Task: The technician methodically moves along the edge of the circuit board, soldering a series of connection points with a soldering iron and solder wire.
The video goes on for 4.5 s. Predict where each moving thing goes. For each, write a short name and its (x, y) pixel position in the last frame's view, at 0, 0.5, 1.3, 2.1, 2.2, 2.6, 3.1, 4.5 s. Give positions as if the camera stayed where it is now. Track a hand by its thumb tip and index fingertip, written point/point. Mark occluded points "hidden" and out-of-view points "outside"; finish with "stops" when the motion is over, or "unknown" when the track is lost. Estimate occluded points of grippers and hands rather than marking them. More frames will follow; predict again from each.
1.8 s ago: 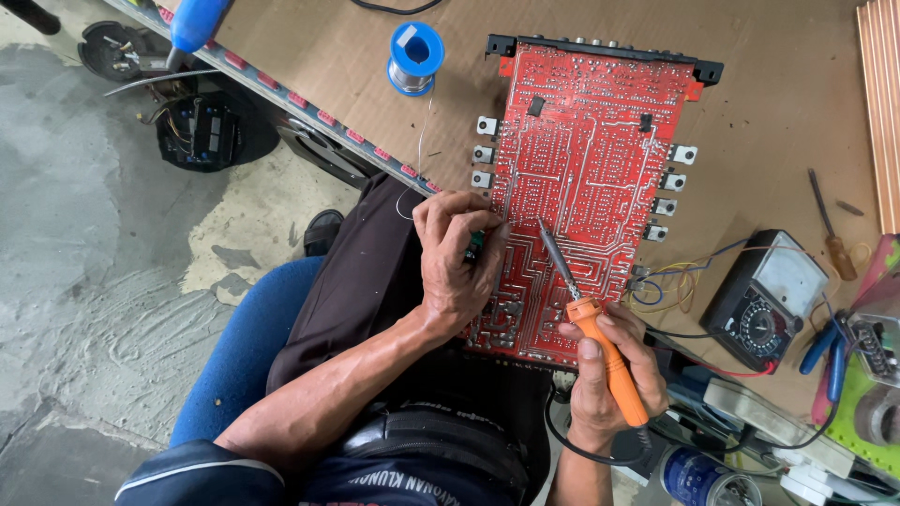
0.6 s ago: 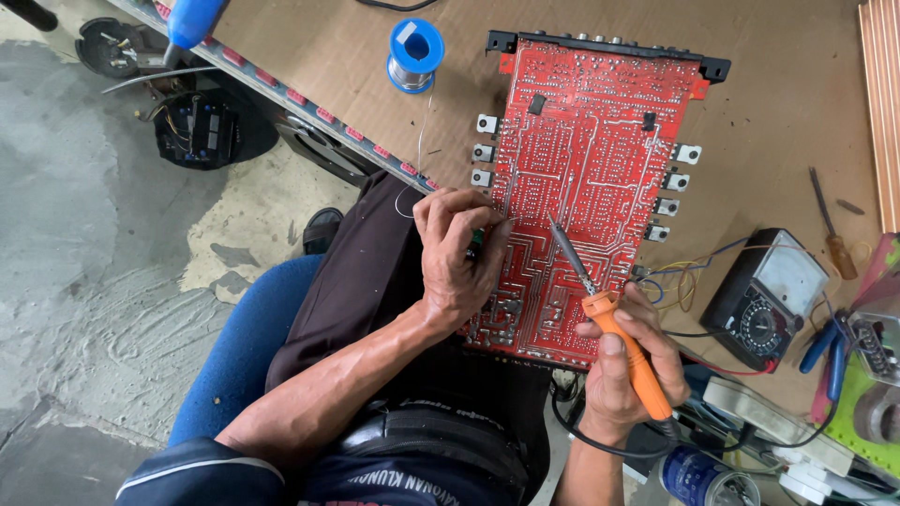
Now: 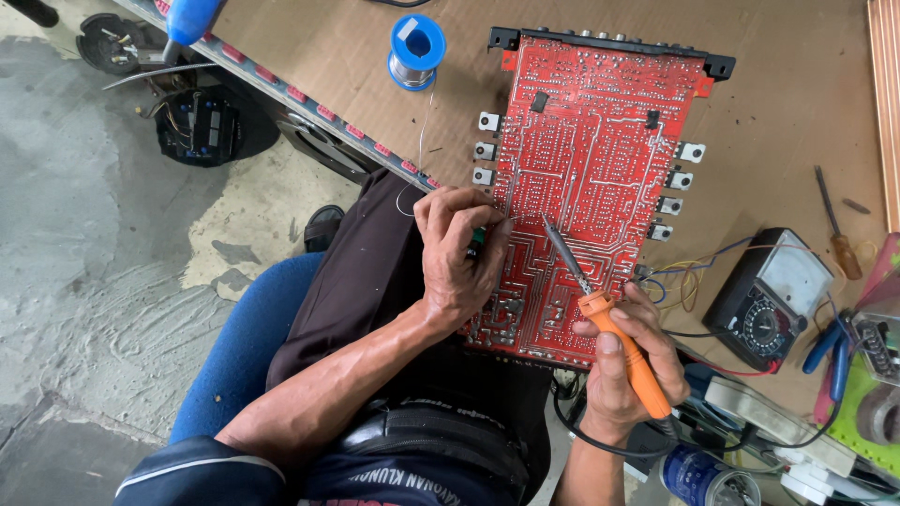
orange-handled soldering iron: (600, 315) (599, 314) (598, 313) (600, 311) (603, 314) (650, 313) (635, 311) (606, 311)
right hand: (612, 335)/(617, 318) (611, 334)/(614, 317) (606, 334)/(609, 316) (608, 333)/(613, 316) (612, 335)/(615, 317) (633, 344)/(669, 320) (622, 333)/(647, 322) (619, 327)/(620, 312)

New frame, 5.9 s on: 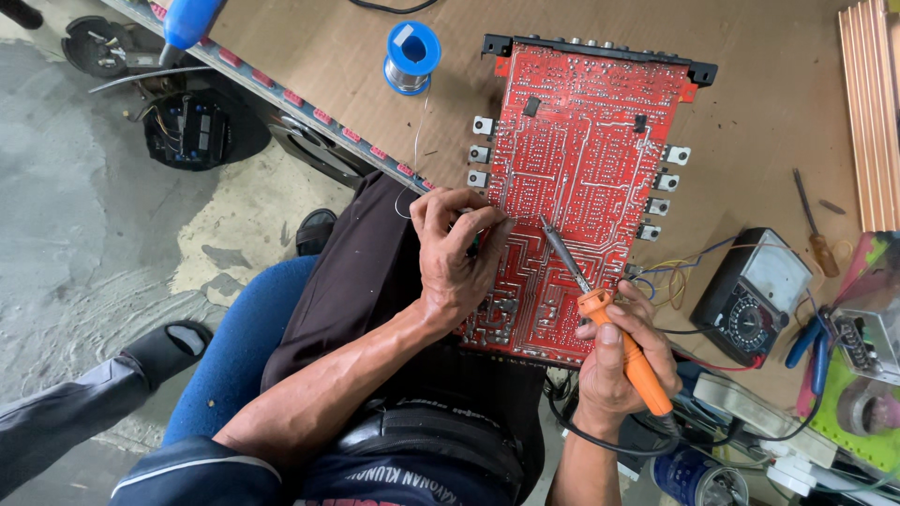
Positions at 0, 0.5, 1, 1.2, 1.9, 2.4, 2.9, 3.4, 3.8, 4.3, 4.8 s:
right hand: (613, 326)/(615, 311) (612, 325)/(611, 312) (618, 328)/(618, 314) (615, 328)/(615, 313) (614, 327)/(612, 312) (619, 332)/(619, 318) (616, 329)/(615, 316) (616, 329)/(614, 314) (629, 338)/(632, 327) (630, 336)/(635, 326) (624, 334)/(622, 322)

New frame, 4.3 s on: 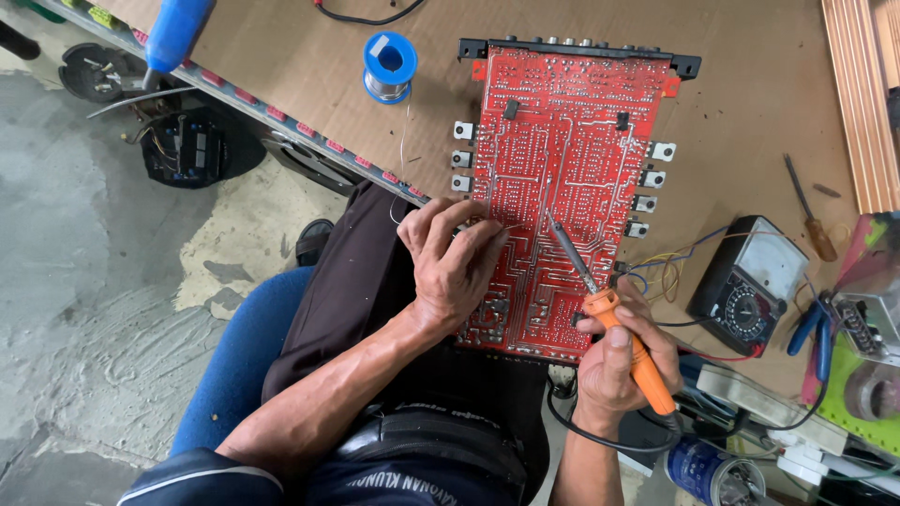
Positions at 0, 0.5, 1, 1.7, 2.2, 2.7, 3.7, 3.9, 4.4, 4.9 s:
right hand: (619, 332)/(623, 321) (612, 329)/(610, 318) (608, 326)/(604, 314) (619, 331)/(618, 323) (615, 328)/(612, 313) (613, 324)/(608, 312) (608, 327)/(617, 313) (612, 331)/(618, 318) (613, 322)/(619, 309) (595, 320)/(611, 305)

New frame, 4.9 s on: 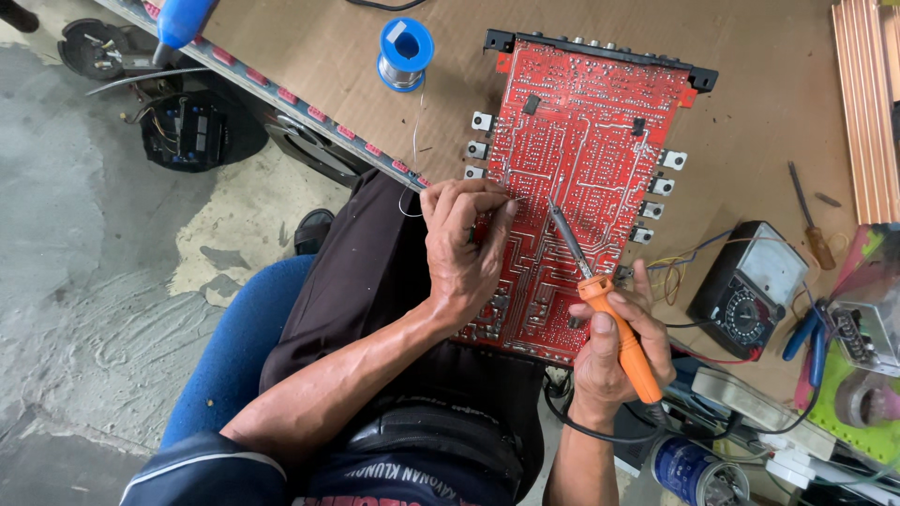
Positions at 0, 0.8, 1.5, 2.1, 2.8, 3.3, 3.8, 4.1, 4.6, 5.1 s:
right hand: (601, 317)/(617, 302) (608, 306)/(620, 293) (603, 302)/(617, 295) (628, 308)/(632, 296) (623, 304)/(631, 293) (618, 304)/(624, 292) (614, 302)/(623, 288) (610, 300)/(620, 285) (609, 299)/(619, 285) (617, 302)/(626, 286)

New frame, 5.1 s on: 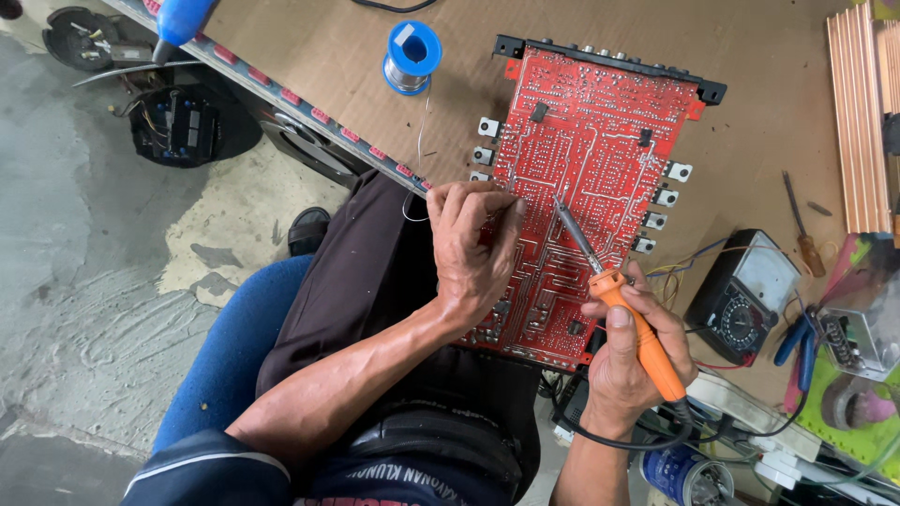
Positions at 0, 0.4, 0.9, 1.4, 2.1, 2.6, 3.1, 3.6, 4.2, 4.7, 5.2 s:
right hand: (621, 311)/(631, 296) (611, 310)/(623, 295) (606, 307)/(613, 294) (603, 307)/(611, 296) (611, 310)/(618, 297) (617, 315)/(621, 302) (610, 311)/(615, 298) (606, 309)/(611, 299) (608, 309)/(612, 298) (618, 319)/(626, 306) (616, 315)/(619, 300)

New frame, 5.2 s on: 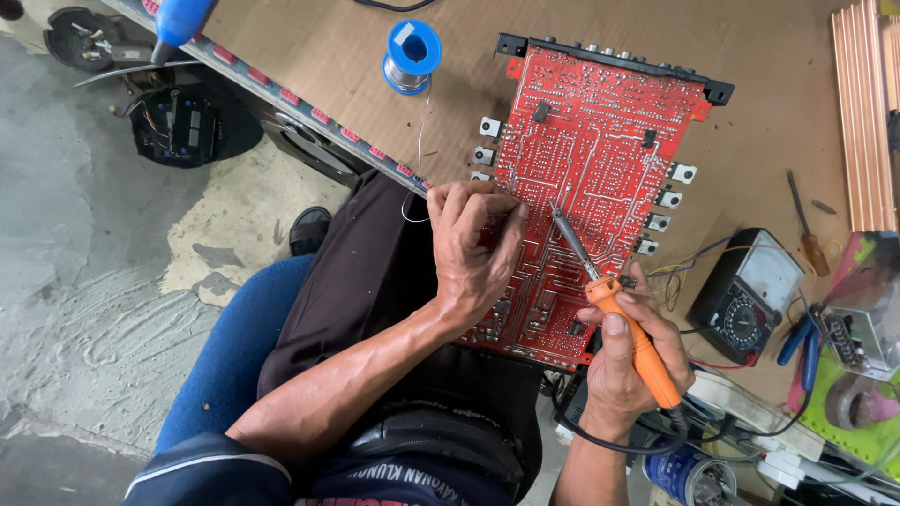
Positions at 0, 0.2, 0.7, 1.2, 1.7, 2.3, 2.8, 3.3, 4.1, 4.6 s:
orange-handled soldering iron: (607, 298) (608, 299) (642, 298) (638, 286) (628, 274) (628, 265) (620, 271) (696, 291) (730, 223) (725, 222)
thin solder wire: (402, 208) (401, 208) (402, 208) (406, 207) (403, 211) (404, 214) (405, 208) (411, 207) (424, 140) (434, 208)
left hand: (524, 207)/(515, 208) (522, 205)/(513, 208) (518, 209)/(510, 211) (526, 207)/(518, 204) (523, 194)/(518, 194) (534, 198)/(532, 195) (532, 184)/(526, 181) (530, 184)/(524, 180) (459, 169)/(457, 159) (546, 165)/(545, 151)
right hand: (618, 316)/(621, 300) (620, 319)/(623, 305) (644, 341)/(663, 312) (631, 330)/(656, 303) (618, 314)/(645, 289) (621, 298)/(646, 273) (612, 303)/(636, 282) (680, 334)/(711, 309) (637, 234)/(732, 220) (637, 238)/(725, 221)

